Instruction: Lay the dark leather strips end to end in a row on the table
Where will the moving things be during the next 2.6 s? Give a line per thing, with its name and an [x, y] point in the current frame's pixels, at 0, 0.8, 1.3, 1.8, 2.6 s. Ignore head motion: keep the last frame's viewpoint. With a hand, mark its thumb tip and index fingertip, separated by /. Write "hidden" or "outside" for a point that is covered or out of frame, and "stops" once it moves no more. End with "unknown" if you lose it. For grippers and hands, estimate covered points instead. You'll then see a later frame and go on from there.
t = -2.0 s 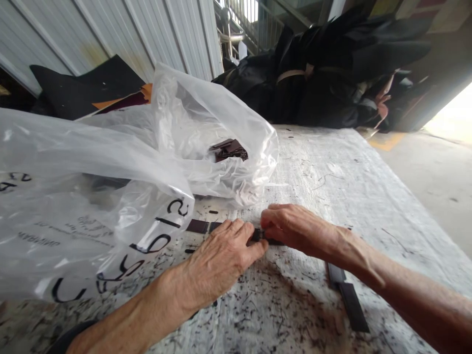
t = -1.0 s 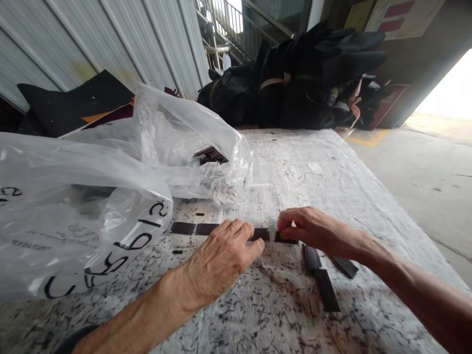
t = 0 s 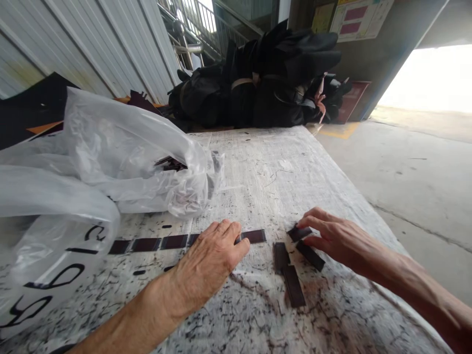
dark leather strip: [299, 233] [286, 232] [281, 228] stops
left hand: [225, 247]/[240, 253] [227, 240]/[242, 250] [252, 237]/[258, 244] [252, 239]/[260, 244] [253, 236]/[270, 242]
right hand: [309, 236]/[299, 232] [292, 227]/[290, 233] [285, 221]/[283, 228] [299, 235]/[288, 235] [312, 247]/[304, 238]

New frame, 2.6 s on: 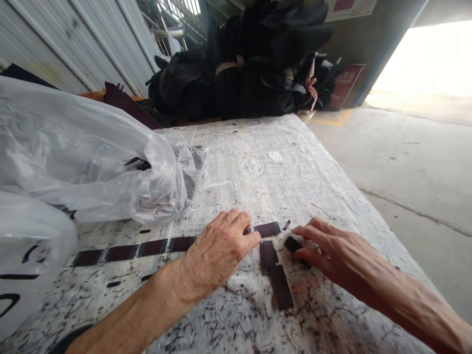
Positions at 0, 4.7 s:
dark leather strip: [297, 250] [373, 273]
left hand: [237, 238]/[256, 242] [245, 245]/[278, 220]
right hand: [301, 245]/[292, 236] [384, 264]/[364, 255]

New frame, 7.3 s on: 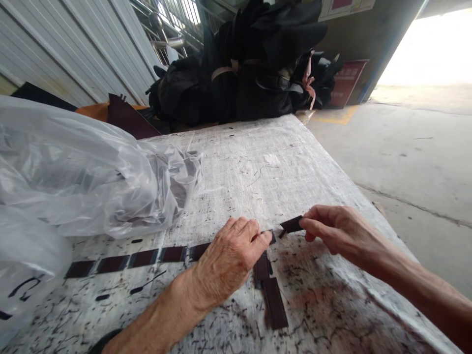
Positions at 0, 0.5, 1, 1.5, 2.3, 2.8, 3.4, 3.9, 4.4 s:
dark leather strip: [293, 225] [290, 231] [289, 230] [264, 237] stops
dark leather strip: [275, 303] [275, 303] [275, 303] [275, 303] [322, 230] [313, 225] [291, 231] stops
dark leather strip: [262, 267] [262, 267] [262, 267] [262, 267] [262, 267] [262, 267] [262, 267] [263, 267] [276, 264]
left hand: [251, 242]/[271, 238] [255, 242]/[271, 238] [257, 241]/[281, 235] [263, 240]/[278, 239] [259, 235]/[277, 239] [257, 236]/[278, 238] [254, 239]/[281, 238] [247, 238]/[275, 240] [247, 246]/[276, 248]
right hand: [300, 222]/[306, 237] [300, 226]/[317, 244] [298, 225]/[312, 247] [294, 261]/[306, 265] [328, 218]/[323, 223] [318, 216]/[318, 220] [304, 228]/[305, 232] [266, 283]/[268, 265] [279, 277]/[276, 271]

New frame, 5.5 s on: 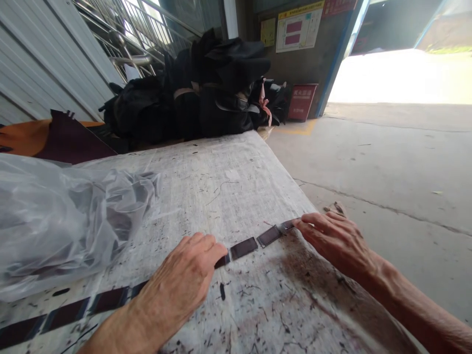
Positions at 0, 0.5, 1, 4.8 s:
dark leather strip: [290, 225] [290, 228] [270, 240] outside
left hand: [204, 260]/[224, 266] [200, 264]/[222, 267] [202, 269]/[224, 264] outside
right hand: [308, 228]/[294, 227] [300, 233]/[289, 231] [269, 244]/[264, 239] outside

